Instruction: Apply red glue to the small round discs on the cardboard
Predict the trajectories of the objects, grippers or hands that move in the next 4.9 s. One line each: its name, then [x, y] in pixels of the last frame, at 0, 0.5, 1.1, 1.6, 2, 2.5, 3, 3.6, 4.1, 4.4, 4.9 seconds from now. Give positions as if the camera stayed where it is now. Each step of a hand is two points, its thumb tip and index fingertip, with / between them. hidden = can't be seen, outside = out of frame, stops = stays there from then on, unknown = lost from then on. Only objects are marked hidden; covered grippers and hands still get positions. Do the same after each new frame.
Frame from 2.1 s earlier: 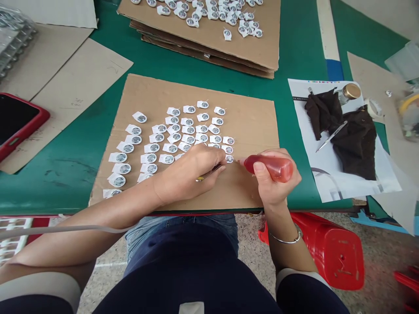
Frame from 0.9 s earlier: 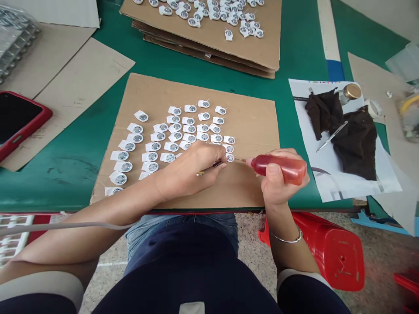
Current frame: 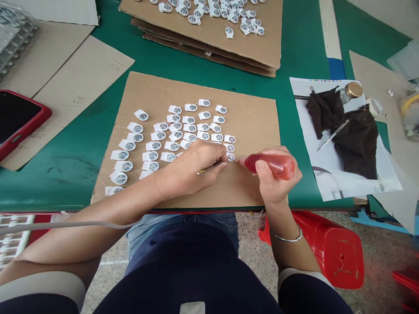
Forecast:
red glue squeeze bottle: [269, 165] [267, 165] [266, 165] [264, 165] [280, 165] [303, 143] [283, 151] [275, 150] [243, 157] stops
thin metal pick with yellow end: [210, 168] [209, 163] [209, 162] [209, 161] [210, 161] [168, 195] [188, 199] [201, 210] [212, 217] stops
left hand: [221, 165]/[225, 169] [220, 162]/[226, 166] [221, 162]/[225, 166] [222, 161]/[227, 164] [222, 162]/[227, 165] [197, 185]/[201, 180] [206, 187]/[210, 183] [208, 192]/[211, 195] [215, 194]/[212, 202] stops
right hand: [256, 162]/[264, 155] [252, 162]/[260, 156] [251, 163]/[259, 155] [248, 163]/[259, 154] [272, 163]/[275, 155] [309, 136]/[293, 134] [289, 145]/[275, 139] [273, 145]/[264, 140] [228, 152]/[232, 154] stops

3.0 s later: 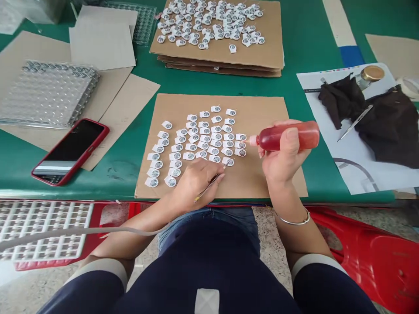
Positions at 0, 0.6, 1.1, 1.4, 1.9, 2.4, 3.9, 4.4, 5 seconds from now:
red glue squeeze bottle: [287, 137] [279, 137] [251, 147] [250, 147] [249, 146] [250, 144] [262, 156] [268, 163] [263, 161]
thin metal pick with yellow end: [207, 187] [218, 197] [229, 202] [228, 202] [228, 202] [228, 202] [209, 155] [203, 154] [204, 155]
left hand: [222, 177]/[225, 173] [224, 181]/[227, 184] [230, 183]/[228, 190] [230, 183]/[229, 190] [230, 183]/[228, 191] [229, 183]/[228, 191] [220, 160]/[223, 165] [218, 160]/[222, 162] [217, 161]/[222, 164]
right hand: [289, 130]/[279, 128] [276, 132]/[269, 131] [238, 144]/[242, 145] [237, 144]/[242, 145] [236, 144]/[240, 147] [237, 141]/[242, 143] [245, 153]/[255, 148] [254, 159]/[261, 152] [249, 159]/[257, 152]

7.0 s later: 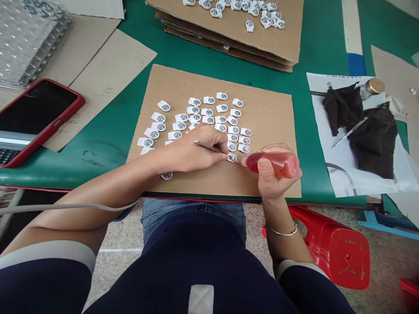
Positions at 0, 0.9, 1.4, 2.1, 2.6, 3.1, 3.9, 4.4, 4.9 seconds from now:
red glue squeeze bottle: [271, 163] [309, 152] [331, 78] [314, 97] [283, 106] [258, 120] [256, 120] [257, 118] [259, 116]
thin metal pick with yellow end: [209, 147] [207, 145] [205, 142] [207, 153] [212, 170] [218, 182] [219, 182] [218, 182] [216, 179]
left hand: [224, 157]/[227, 159] [223, 155]/[226, 159] [226, 143]/[227, 143] [224, 151]/[227, 152] [223, 157]/[225, 162] [227, 162]/[225, 168] stops
right hand: [258, 160]/[263, 153] [337, 146]/[308, 139] [353, 42]/[307, 75] [325, 76]/[296, 96] [276, 97]/[268, 108] [239, 120]/[243, 125] [238, 119]/[242, 122] [240, 115]/[243, 121] [243, 113]/[246, 121]

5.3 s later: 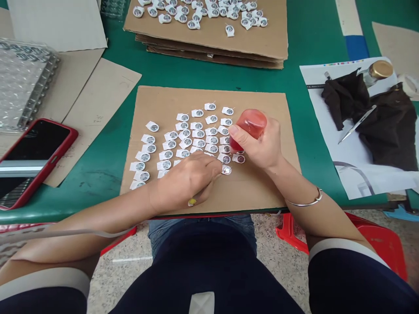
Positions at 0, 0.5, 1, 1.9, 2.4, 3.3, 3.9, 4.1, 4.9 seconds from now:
red glue squeeze bottle: [248, 129] [247, 133] [254, 146] [265, 168] [264, 168] [263, 168] [264, 170] [263, 170] [258, 168]
thin metal pick with yellow end: [203, 190] [200, 178] [199, 172] [199, 174] [199, 174] [200, 173] [199, 172] [199, 172] [198, 164]
left hand: [212, 177]/[216, 181] [217, 171]/[221, 176] [213, 169]/[218, 172] [214, 169]/[220, 171] [214, 169]/[219, 171] [214, 169]/[219, 171] [214, 170]/[219, 171] [214, 169]/[219, 171] [214, 166]/[218, 168]
right hand: [228, 129]/[237, 133] [220, 143]/[235, 137] unknown

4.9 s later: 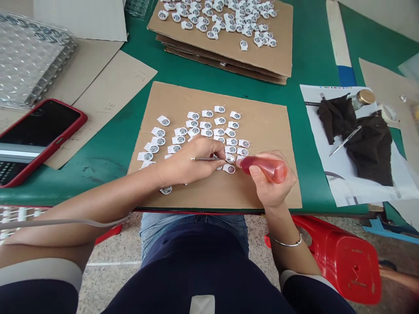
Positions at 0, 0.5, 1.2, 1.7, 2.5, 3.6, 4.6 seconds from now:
red glue squeeze bottle: [264, 167] [357, 89] [303, 104] [295, 107] [262, 123] [255, 125] [257, 122]
thin metal pick with yellow end: [206, 159] [196, 144] [212, 159] [214, 161] [220, 179] [224, 185] [224, 184]
left hand: [222, 162]/[225, 165] [221, 146]/[221, 147] [227, 156]/[228, 158] [224, 156]/[227, 159] [225, 162]/[226, 169] [231, 165]/[226, 173] [227, 166]/[225, 173]
right hand: [250, 167]/[259, 159] [367, 74]/[329, 87] [299, 89]/[283, 106] [292, 94]/[279, 105] [250, 117]/[250, 123] [241, 122]/[243, 128] [244, 119]/[245, 125]

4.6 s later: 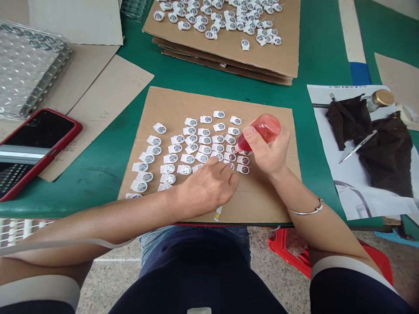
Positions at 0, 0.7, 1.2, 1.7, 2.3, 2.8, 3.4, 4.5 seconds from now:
red glue squeeze bottle: [259, 133] [261, 135] [263, 139] [282, 168] [273, 167] [272, 166] [271, 169] [271, 171]
thin metal pick with yellow end: [223, 198] [219, 195] [212, 178] stops
left hand: [226, 178]/[224, 186] [225, 175]/[225, 182] [225, 170]/[228, 173] [224, 170]/[225, 174] stops
right hand: [244, 131]/[245, 134] [241, 134]/[249, 136] [238, 147]/[249, 139] [273, 165]/[281, 156] [262, 165]/[271, 157] [259, 166]/[269, 156] [258, 169]/[269, 159] [259, 169]/[268, 160]

